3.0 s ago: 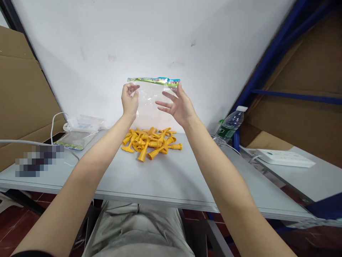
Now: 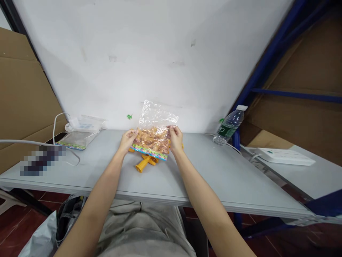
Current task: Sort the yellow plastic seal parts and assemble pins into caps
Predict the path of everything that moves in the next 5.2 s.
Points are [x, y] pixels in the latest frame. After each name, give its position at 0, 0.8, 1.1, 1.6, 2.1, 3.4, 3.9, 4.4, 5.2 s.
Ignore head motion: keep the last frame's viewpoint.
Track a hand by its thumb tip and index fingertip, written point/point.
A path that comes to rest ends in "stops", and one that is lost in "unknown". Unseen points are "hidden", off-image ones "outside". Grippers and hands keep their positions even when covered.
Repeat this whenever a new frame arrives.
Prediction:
clear plastic bag with colorful header: [154, 130] [150, 135] [149, 132] [141, 115] [107, 104] [80, 133] stops
left hand: [140, 131]/[136, 135] [135, 128]/[134, 134] [132, 125]/[133, 128] [146, 143]/[156, 133] [104, 128]/[116, 122] [131, 144]/[139, 141] [145, 144]/[149, 145] [142, 134]/[145, 133] [131, 135]/[135, 129]

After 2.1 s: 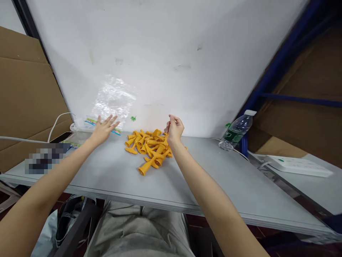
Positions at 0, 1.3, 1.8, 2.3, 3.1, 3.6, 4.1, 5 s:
clear plastic bag with colorful header: [112, 106] [84, 133] stops
yellow T-handled corkscrew pin: hidden hidden hidden hidden [136, 133] [129, 130] [116, 125] [108, 133]
yellow plastic cap: hidden hidden hidden hidden [150, 139] [155, 139] [160, 139] [159, 140]
left hand: [108, 129]/[120, 123] [133, 146]/[142, 143] [148, 147]/[152, 147] [145, 136]/[148, 135] [134, 136]/[138, 131] [128, 135]/[132, 129] [116, 131]/[120, 125] [108, 135]/[109, 132]
right hand: [171, 113]/[169, 116] [160, 140]/[157, 140] [162, 136]/[160, 137] [159, 134]/[156, 137] [152, 144]/[150, 134] [157, 143]/[154, 136] stops

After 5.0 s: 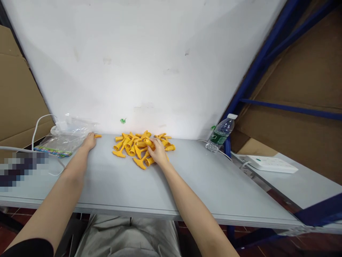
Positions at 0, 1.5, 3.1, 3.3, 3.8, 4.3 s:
yellow plastic cap: [150, 143] [181, 139] [171, 138] stops
yellow T-handled corkscrew pin: hidden hidden hidden [158, 136] [138, 124] [133, 135]
yellow plastic cap: hidden hidden hidden [165, 135] [150, 132] [146, 134]
left hand: [96, 138]/[96, 135] [100, 137]/[104, 134] [126, 143]/[134, 141] [126, 142]/[134, 140] [132, 132]/[135, 121] [133, 137]/[136, 133]
right hand: [149, 146]/[147, 140] [178, 137]/[178, 138] [160, 138]/[166, 139] [164, 138]/[167, 139] [146, 134]/[146, 131] [151, 134]/[146, 135]

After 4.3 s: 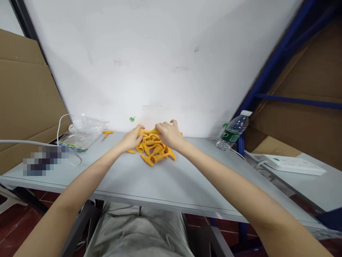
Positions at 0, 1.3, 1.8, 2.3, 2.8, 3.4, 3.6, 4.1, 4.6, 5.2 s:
yellow T-handled corkscrew pin: [142, 132] [117, 130] [110, 128] [110, 131] [112, 138] [109, 138] [108, 137] [105, 137] stops
yellow plastic cap: [155, 131] [188, 139] [186, 137] stops
yellow T-handled corkscrew pin: hidden hidden hidden hidden hidden hidden hidden hidden [156, 129] [138, 128]
yellow plastic cap: hidden hidden hidden hidden hidden hidden hidden hidden [168, 129] [149, 131]
left hand: [142, 134]/[145, 130] [115, 133]/[115, 133] [107, 131]/[111, 127] [109, 134]/[112, 135] [110, 142]/[114, 140] [113, 139]/[111, 136] [113, 139]/[110, 137] [120, 128]/[122, 124] [158, 138]/[160, 126] [136, 131]/[136, 127]
right hand: [160, 131]/[155, 132] [187, 138]/[189, 137] [181, 141]/[182, 142] [180, 142]/[178, 141] [186, 147]/[183, 147] [184, 149]/[181, 144] [180, 148]/[177, 142] [178, 147]/[174, 145] [171, 130]/[165, 128] [151, 133]/[147, 132]

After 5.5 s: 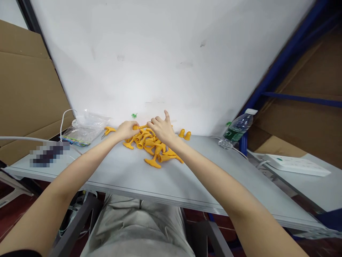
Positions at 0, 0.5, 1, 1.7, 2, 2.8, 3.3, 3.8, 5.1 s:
yellow T-handled corkscrew pin: [138, 128] [139, 129] [138, 128] [140, 129] [140, 133] [119, 128] [117, 128] [114, 130] [114, 124]
yellow plastic cap: [150, 126] [150, 132] [151, 132] [153, 136] [173, 135] [199, 133] [194, 135] stops
left hand: [139, 130]/[139, 129] [138, 133]/[139, 130] [137, 132]/[139, 129] [136, 133]/[140, 132] [139, 142]/[136, 143] [123, 129]/[122, 131] [120, 128]/[120, 129] [119, 131]/[118, 129] [116, 131]/[117, 127]
right hand: [155, 125]/[149, 127] [150, 137]/[151, 135] [152, 134]/[150, 132] [150, 139]/[150, 135] [152, 134]/[150, 136] [194, 134]/[197, 134] [189, 139]/[188, 140] [187, 140]/[186, 138] [185, 146]/[182, 144]

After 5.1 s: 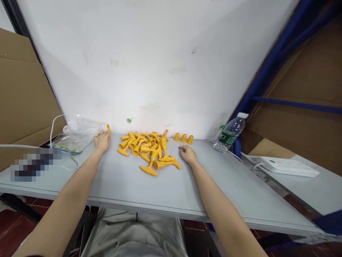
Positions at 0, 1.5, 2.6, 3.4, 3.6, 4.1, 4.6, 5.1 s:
yellow T-handled corkscrew pin: [108, 129] [111, 140] stops
yellow T-handled pin with cap: hidden [165, 136] [144, 146] [144, 145] [143, 144] [143, 141] [143, 142] [135, 142]
left hand: [110, 137]/[112, 132] [155, 164]/[158, 159] [135, 146]/[138, 141] [137, 147]/[140, 141] [137, 146]/[139, 141] [137, 143]/[140, 135] [137, 143]/[139, 135] [135, 143]/[136, 136]
right hand: [181, 150]/[178, 148] [162, 139]/[165, 136] [145, 146]/[146, 144] [150, 147]/[148, 141] [148, 148]/[146, 143] [149, 145]/[146, 141] [150, 145]/[148, 139] [159, 142]/[156, 138]

